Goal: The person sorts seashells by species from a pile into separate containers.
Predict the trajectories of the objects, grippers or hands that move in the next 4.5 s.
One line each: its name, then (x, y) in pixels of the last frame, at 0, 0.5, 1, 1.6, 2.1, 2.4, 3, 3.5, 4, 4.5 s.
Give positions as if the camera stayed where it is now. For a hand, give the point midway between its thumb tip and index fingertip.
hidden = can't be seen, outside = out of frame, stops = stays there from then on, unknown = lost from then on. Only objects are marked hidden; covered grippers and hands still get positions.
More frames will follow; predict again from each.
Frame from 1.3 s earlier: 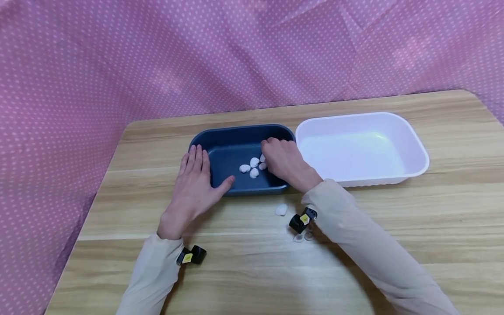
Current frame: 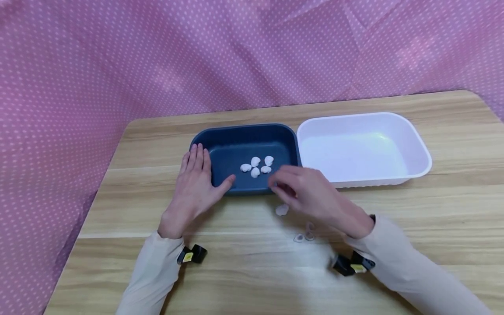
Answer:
white ribbed seashell: (282, 210) (282, 210) (284, 209) (286, 211) (286, 213) (282, 213) (279, 211) (271, 200) (262, 182) (250, 169)
right hand: (267, 189) (276, 212) (278, 209) (282, 211) (284, 214) (279, 213) (277, 211) (271, 199) (261, 182) (249, 168)

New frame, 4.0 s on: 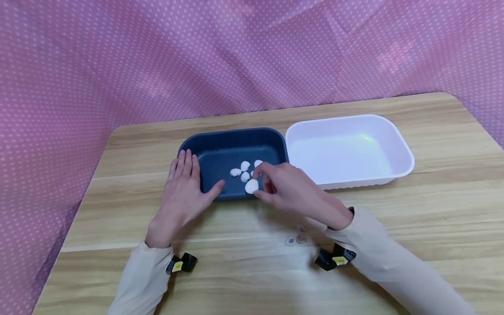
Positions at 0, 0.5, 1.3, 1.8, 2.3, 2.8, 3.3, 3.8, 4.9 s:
white ribbed seashell: (252, 186) (239, 173) (235, 165) stops
right hand: (251, 186) (239, 172) (234, 166) (239, 158) (278, 198) (297, 224) (298, 228) (294, 233) (293, 228)

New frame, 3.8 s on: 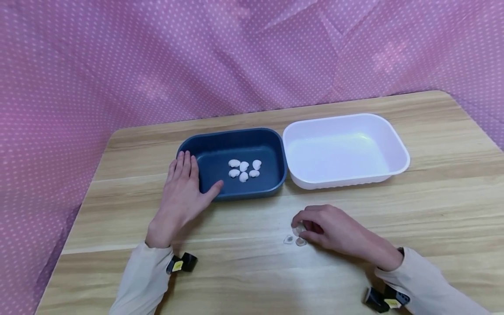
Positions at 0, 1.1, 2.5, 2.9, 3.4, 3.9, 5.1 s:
small tan limpet shell: (298, 230) (297, 227) (334, 153) (333, 157) stops
right hand: (292, 231) (291, 226) (332, 153) (331, 156) (326, 158) (301, 218) (281, 236)

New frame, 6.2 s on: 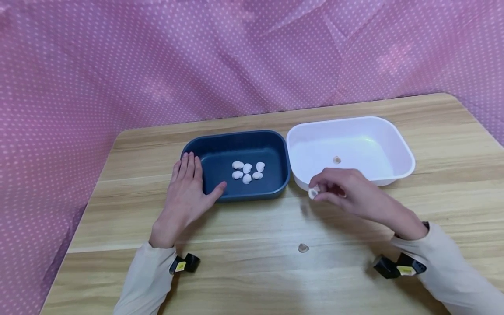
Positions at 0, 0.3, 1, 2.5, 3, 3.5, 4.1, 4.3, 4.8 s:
pale limpet shell with dark center: (313, 192) (338, 165) (342, 162) (339, 169) stops
small brown limpet shell: (303, 249) (303, 249) (303, 249) (303, 249) (302, 244) (303, 241) (319, 200) (335, 170) (340, 150)
right hand: (310, 194) (332, 168) (338, 163) (296, 245) (296, 246) (297, 242) (316, 202) (331, 173) (339, 150)

